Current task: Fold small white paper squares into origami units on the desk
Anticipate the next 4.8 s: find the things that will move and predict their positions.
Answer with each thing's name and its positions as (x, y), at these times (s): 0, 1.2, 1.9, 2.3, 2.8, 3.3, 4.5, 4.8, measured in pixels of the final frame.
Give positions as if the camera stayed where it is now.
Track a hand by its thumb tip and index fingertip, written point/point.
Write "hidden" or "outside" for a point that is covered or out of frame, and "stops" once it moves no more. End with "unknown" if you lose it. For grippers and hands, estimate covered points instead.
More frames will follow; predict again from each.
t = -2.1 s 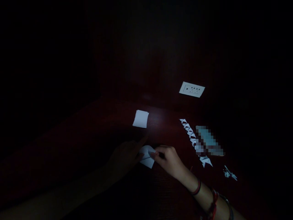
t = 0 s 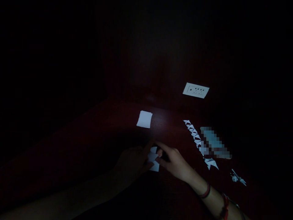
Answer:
folded white paper square: (153, 159) (150, 153) (151, 154) (153, 155) (155, 153) (151, 149) (156, 156) (155, 151)
left hand: (150, 162)/(154, 141) (146, 147)/(148, 134) (149, 149)/(152, 143) (149, 150)/(151, 152) (149, 151)/(152, 154) (146, 142)/(147, 145) (153, 152)/(153, 150) (151, 144)/(149, 147)
right hand: (158, 159)/(153, 143) (159, 151)/(156, 143) (163, 152)/(159, 151) (159, 154)/(157, 153) (163, 153)/(161, 155) (168, 145)/(165, 140) (165, 144)/(164, 148) (164, 149)/(162, 137)

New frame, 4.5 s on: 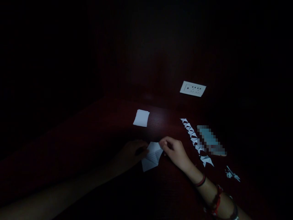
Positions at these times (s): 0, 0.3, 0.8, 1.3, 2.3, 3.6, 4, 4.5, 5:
folded white paper square: (152, 155) (151, 149) (150, 150) (153, 153) (154, 150) (153, 149) (158, 150) (155, 153) (157, 152)
left hand: (149, 151)/(149, 149) (147, 143)/(145, 145) (148, 142)/(147, 144) (147, 146)/(150, 143) (145, 149)/(150, 149) (142, 144)/(146, 146) (139, 138)/(143, 137) (145, 151)/(150, 147) (147, 151)/(151, 149)
right hand: (161, 142)/(160, 147) (159, 147)/(158, 136) (157, 149)/(152, 148) (159, 151)/(153, 151) (161, 150)/(160, 152) (163, 150)/(160, 151) (164, 147)/(164, 150) (154, 157)/(153, 149) (162, 145)/(159, 147)

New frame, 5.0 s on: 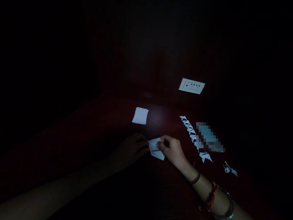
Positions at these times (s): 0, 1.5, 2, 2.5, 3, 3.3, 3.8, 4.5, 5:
folded white paper square: (156, 149) (153, 149) (149, 148) (151, 149) (150, 152) (149, 153) (149, 153) (149, 153) (147, 156)
left hand: (147, 148)/(151, 146) (142, 149)/(152, 133) (141, 146)/(149, 131) (145, 151)/(152, 135) (144, 152)/(148, 134) (144, 153)/(148, 134) (144, 153)/(150, 137) (146, 150)/(149, 137) (144, 152)/(147, 152)
right hand: (161, 142)/(159, 144) (159, 142)/(158, 134) (156, 153)/(152, 136) (156, 153)/(151, 137) (156, 152)/(150, 139) (151, 159)/(148, 141) (152, 158)/(150, 138) (154, 149)/(151, 142) (154, 152)/(150, 154)

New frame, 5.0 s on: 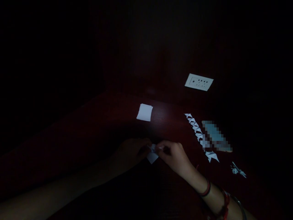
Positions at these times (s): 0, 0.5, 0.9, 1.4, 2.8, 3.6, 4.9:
folded white paper square: (152, 153) (152, 154) (153, 150) (155, 145) (155, 146) (153, 150) (155, 150)
left hand: (149, 149)/(152, 148) (150, 151)/(152, 146) (152, 147)/(157, 144) (150, 146)/(155, 144) (153, 144)/(152, 139) (152, 147)/(154, 147) (152, 148)/(154, 149)
right hand: (160, 150)/(155, 151) (159, 151)/(153, 150) (159, 147)/(155, 138) (158, 149)/(154, 146) (159, 145)/(156, 144) (158, 146)/(158, 150) (158, 151)/(156, 152)

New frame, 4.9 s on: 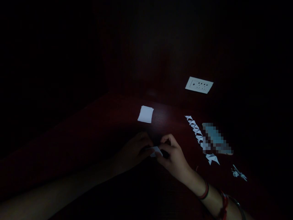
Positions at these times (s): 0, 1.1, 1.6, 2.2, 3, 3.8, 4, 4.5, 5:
folded white paper square: (156, 152) (154, 156) (156, 153) (155, 152) (154, 154) (153, 156) (153, 157) (153, 155) (158, 148)
left hand: (152, 150)/(154, 151) (152, 151)/(154, 153) (152, 147)/(153, 150) (151, 148)/(149, 152) (150, 151)/(154, 152) (152, 152)/(154, 152) (151, 152)/(154, 153) (151, 150)/(152, 152) (150, 148)/(152, 140)
right hand: (158, 152)/(157, 154) (160, 152)/(157, 153) (164, 144)/(162, 148) (160, 148)/(158, 150) (159, 153)/(156, 153) (162, 154)/(158, 152) (167, 146)/(164, 146) (167, 145)/(165, 147) (165, 145)/(165, 148)

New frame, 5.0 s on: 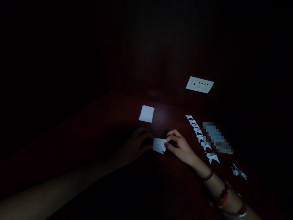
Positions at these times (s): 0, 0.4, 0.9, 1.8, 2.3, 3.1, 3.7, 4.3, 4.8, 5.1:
left hand: (151, 146)/(153, 138) (152, 151)/(157, 148) (150, 151)/(157, 148) (153, 156)/(162, 146) (156, 151)/(164, 146) (155, 151)/(163, 145) (154, 150)/(163, 145) (148, 146)/(159, 143) stops
right hand: (166, 143)/(166, 146) (165, 146)/(161, 138) (164, 152)/(160, 146) (164, 138)/(163, 141) (164, 139)/(163, 141) (162, 138)/(163, 140) (168, 145)/(160, 144) (167, 149)/(158, 144) (169, 148)/(163, 147) (173, 145)/(166, 143)

